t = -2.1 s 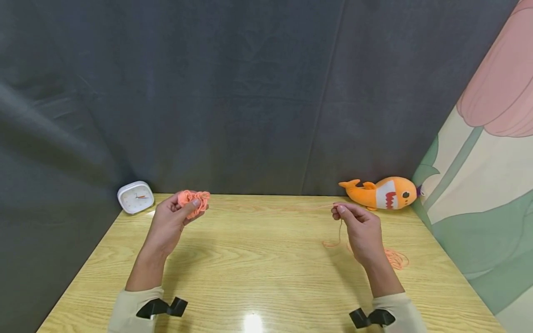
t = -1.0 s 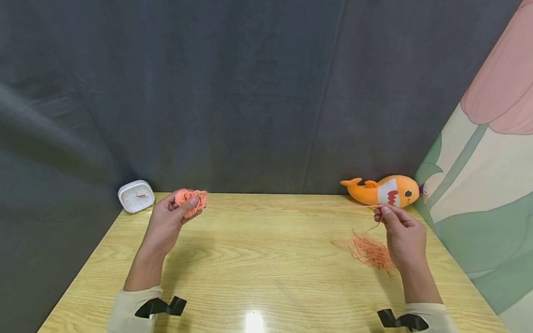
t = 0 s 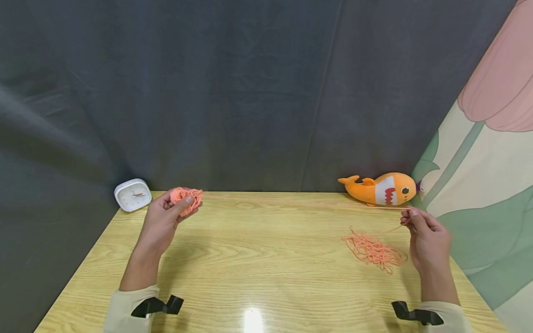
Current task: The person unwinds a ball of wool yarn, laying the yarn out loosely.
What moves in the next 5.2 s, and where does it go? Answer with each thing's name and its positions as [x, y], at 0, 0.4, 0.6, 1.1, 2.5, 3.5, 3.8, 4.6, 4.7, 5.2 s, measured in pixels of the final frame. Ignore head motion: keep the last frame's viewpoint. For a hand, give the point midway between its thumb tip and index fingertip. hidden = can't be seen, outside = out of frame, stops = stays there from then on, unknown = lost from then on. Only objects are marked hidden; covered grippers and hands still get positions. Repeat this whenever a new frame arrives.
ball of coral-orange wool yarn: [187, 199] [184, 198] [181, 198] [186, 200] [195, 202] stops
left hand: [199, 195] [197, 194] [195, 194] [200, 195] [209, 198] stops
right hand: [415, 208] [428, 211] [429, 214] [408, 226] [277, 206] [234, 223] [249, 218] [291, 207] [296, 206] [318, 204]

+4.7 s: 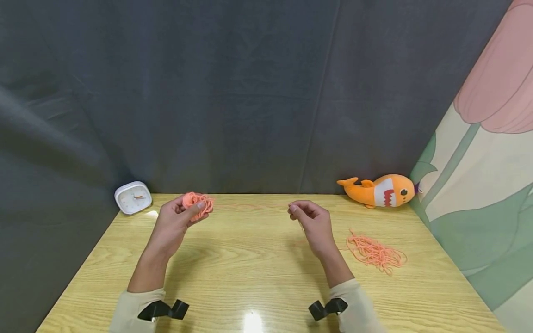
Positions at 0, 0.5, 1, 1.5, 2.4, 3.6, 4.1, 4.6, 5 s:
right hand: [296, 207] [318, 205] [333, 205] [348, 207] [387, 204] [396, 223] [382, 220] [332, 209] [291, 208]

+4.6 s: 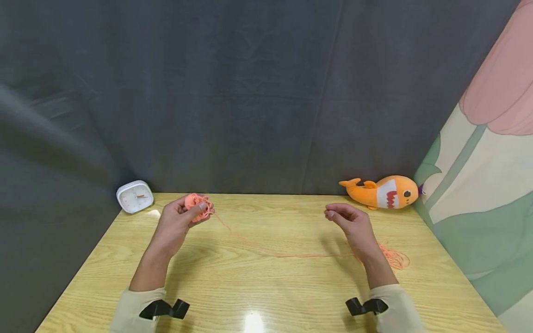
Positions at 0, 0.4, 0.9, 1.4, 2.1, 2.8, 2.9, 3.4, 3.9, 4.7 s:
right hand: [333, 211] [292, 209] [254, 214] [230, 223] [252, 218] [280, 209] [283, 208] [300, 205] [313, 202] [336, 202]

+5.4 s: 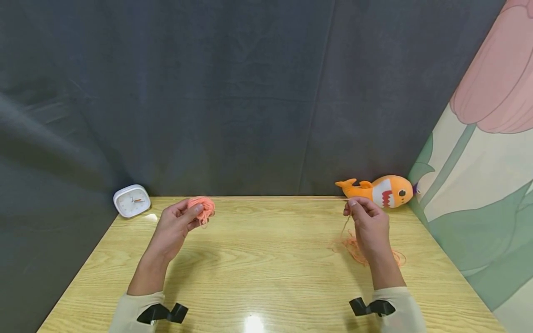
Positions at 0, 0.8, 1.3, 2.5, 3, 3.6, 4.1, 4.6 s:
right hand: [355, 201] [384, 200] [399, 203] [429, 219] [420, 226] [381, 222] [308, 206] [245, 220]

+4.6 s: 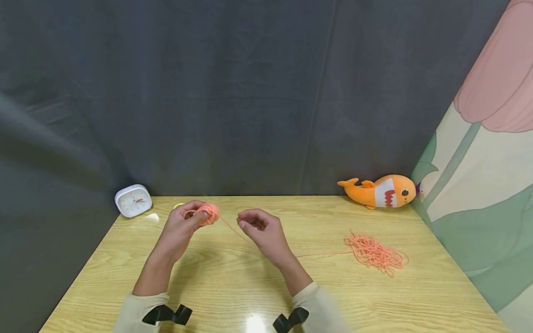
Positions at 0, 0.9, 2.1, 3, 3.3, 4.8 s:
left hand: [216, 212] [217, 212] [215, 211] [216, 209] [216, 209] [202, 200]
right hand: [246, 220] [257, 216] [336, 201] [388, 203] [405, 205] [425, 211]

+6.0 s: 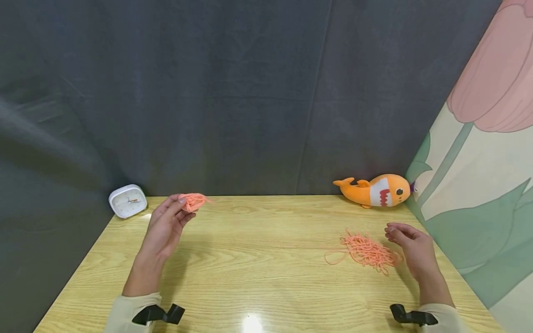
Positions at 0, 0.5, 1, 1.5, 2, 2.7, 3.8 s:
ball of coral-orange wool yarn: [193, 202] [201, 205] [205, 209] [207, 210] [203, 209] [203, 209] [200, 206]
left hand: [192, 198] [200, 201] [205, 204] [206, 205] [203, 203] [203, 204] [197, 201]
right hand: [393, 226] [361, 216] [295, 212] [256, 219] [238, 229] [269, 217] [307, 222]

